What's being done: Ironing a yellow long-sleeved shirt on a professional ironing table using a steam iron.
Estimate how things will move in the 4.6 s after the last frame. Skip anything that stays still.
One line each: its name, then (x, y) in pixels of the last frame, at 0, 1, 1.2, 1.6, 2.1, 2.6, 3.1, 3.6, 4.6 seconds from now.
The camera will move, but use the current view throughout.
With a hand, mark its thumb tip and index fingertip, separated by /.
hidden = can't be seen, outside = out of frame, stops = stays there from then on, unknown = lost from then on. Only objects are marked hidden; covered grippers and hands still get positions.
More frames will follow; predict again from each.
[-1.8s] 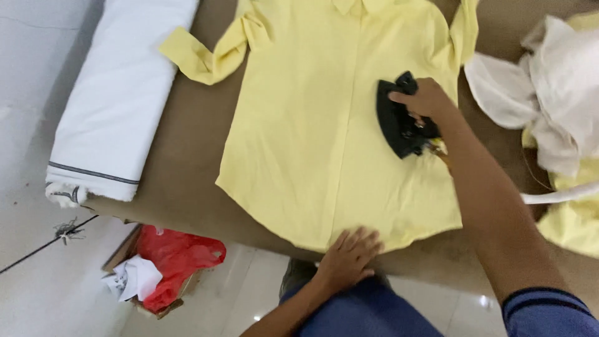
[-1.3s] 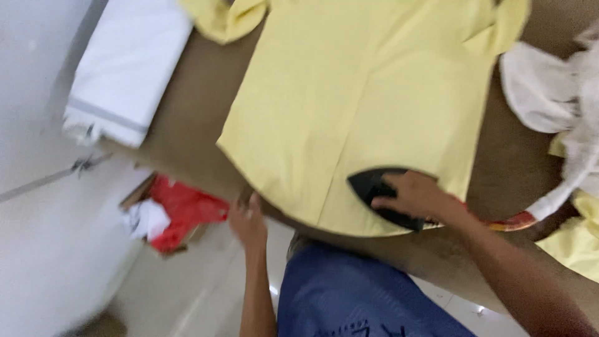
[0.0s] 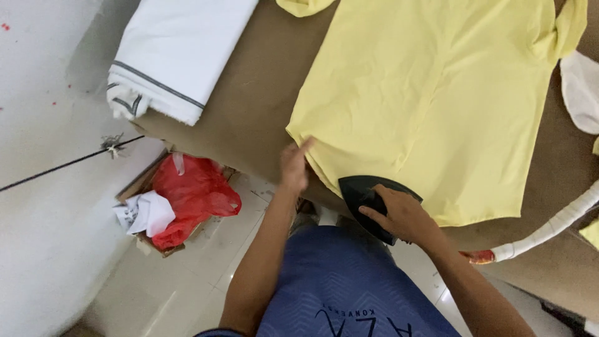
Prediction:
black steam iron: (376, 206) (364, 201) (360, 198) (362, 203) (360, 200) (352, 193) (325, 169) (308, 143) (312, 176)
yellow long-sleeved shirt: (435, 89) (434, 92) (437, 88) (435, 93) (435, 93) (430, 95) (433, 90) (436, 80) (428, 104)
left hand: (313, 138)/(313, 143) (292, 131)/(295, 143) (312, 133)/(300, 151) (297, 117)/(294, 122) (300, 106)/(285, 122) (301, 102)/(288, 110) (296, 92)/(290, 88) (285, 91)/(274, 76) outside
right hand: (361, 210)/(374, 199) (342, 201)/(356, 195) (339, 202)/(353, 194) (340, 203)/(354, 196) (339, 201)/(353, 198) (333, 191)/(351, 182) (309, 147)/(326, 155) (287, 118)/(304, 126) (302, 181)/(298, 178)

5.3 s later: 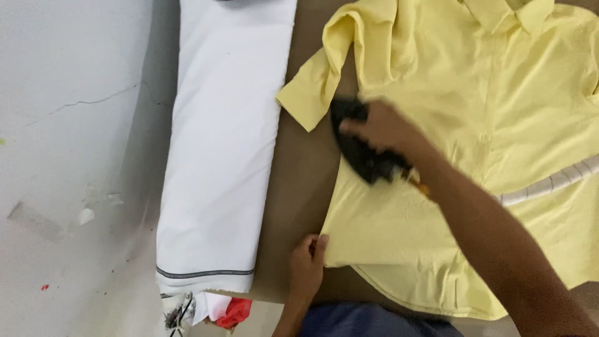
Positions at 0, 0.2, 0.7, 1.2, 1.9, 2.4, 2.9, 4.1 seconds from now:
black steam iron: (365, 142) (344, 216) (444, 237) (432, 154) (500, 228) outside outside outside
yellow long-sleeved shirt: (477, 150) (480, 153) (470, 167) (486, 165) (468, 173) (470, 170) (453, 179) (368, 171)
left hand: (324, 237)/(328, 244) (317, 250)/(316, 257) (337, 214)/(324, 209) (329, 238)/(316, 236) (464, 285)/(464, 269) (408, 235)/(403, 219) (313, 255)/(289, 247) (394, 110)/(399, 111)
right hand: (342, 129)/(358, 132) (315, 223)/(333, 216) (450, 228)/(459, 247) (417, 139)/(435, 158) (507, 217)/(506, 214) outside (564, 276)/(563, 282) (337, 226)/(336, 224)

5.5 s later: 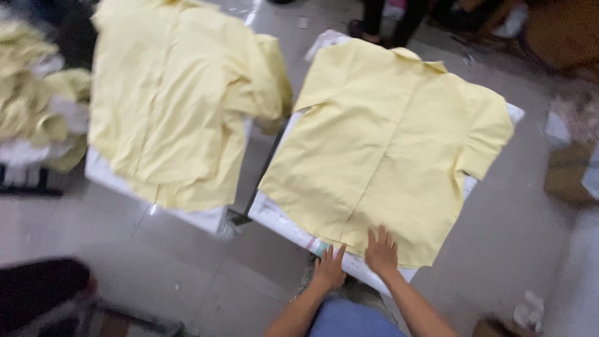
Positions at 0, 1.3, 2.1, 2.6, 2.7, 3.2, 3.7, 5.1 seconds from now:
black steam iron: hidden (34, 221) outside stops
yellow long-sleeved shirt: hidden outside outside (171, 88) (201, 93) (452, 132) hidden (388, 190)
left hand: (346, 272)/(343, 243) outside (230, 5)/(227, 50) outside (352, 334)/outside outside unknown
right hand: (369, 247)/(369, 228) (9, 55)/outside (26, 44)/(66, 119) (204, 164)/(159, 191) (225, 199)/(165, 227) outside/(216, 329) (491, 242)/(394, 215) (332, 85)/(319, 156)

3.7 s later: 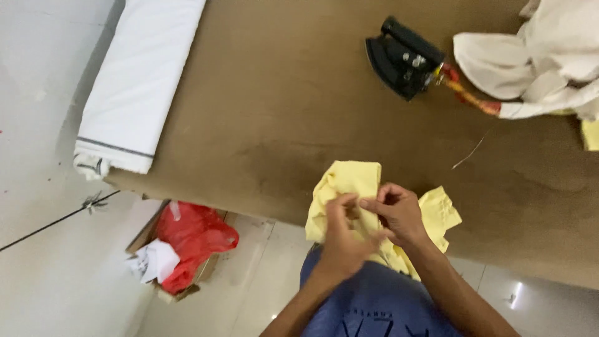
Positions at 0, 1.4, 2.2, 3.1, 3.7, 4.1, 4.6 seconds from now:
yellow long-sleeved shirt: (370, 215) (381, 208) (379, 215) (360, 223) (333, 265) (341, 303) (362, 318)
left hand: (376, 225)/(345, 197) (356, 213)/(359, 209) (388, 217)/(367, 196) (351, 238)/(369, 237) (315, 269)/(327, 270) (283, 305)/(299, 310) (274, 300)/(290, 310)
right hand: (361, 205)/(378, 204) (401, 224)/(394, 212) (393, 206)/(401, 205) (360, 246)/(367, 261) (395, 272)/(391, 264) (424, 304)/(412, 301) (462, 294)/(449, 282)

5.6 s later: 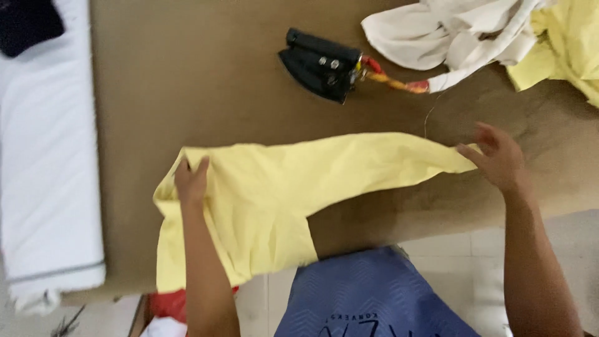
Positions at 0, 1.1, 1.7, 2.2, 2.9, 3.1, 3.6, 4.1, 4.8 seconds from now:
black steam iron: (320, 66) (320, 66) (320, 66) (320, 66) (320, 66) (320, 66) (314, 69) (475, 172) (419, 205)
yellow long-sleeved shirt: (257, 206) (263, 214) (262, 215) (258, 213) (275, 203) (268, 200) stops
left hand: (207, 158)/(198, 156) (200, 156)/(189, 163) (197, 158)/(185, 166) (261, 164)/(244, 155) (436, 189)/(433, 160) (436, 191)/(433, 161) (437, 187)/(434, 156) (435, 188)/(426, 158) (309, 231)/(322, 207)
right hand: (459, 148)/(472, 129) (479, 158)/(476, 158) (478, 169)/(474, 166) (483, 159)/(488, 168) (484, 160)/(495, 169) (492, 153)/(499, 165) (286, 50)/(301, 52) (476, 157)/(488, 152) (401, 222)/(409, 206)

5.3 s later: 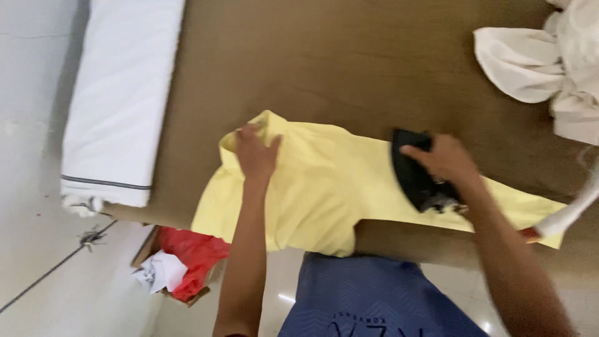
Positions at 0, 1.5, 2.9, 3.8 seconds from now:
black steam iron: (423, 173) (550, 225) (484, 76) (484, 76)
yellow long-sleeved shirt: (299, 187) (340, 192) (595, 292) (483, 205)
left hand: (280, 140)/(258, 128) (301, 176)/(292, 163) (303, 264)/(313, 256) (426, 142)/(414, 144)
right hand: (398, 148)/(421, 157) (568, 196)/(579, 216) outside (474, 134)/(486, 146)

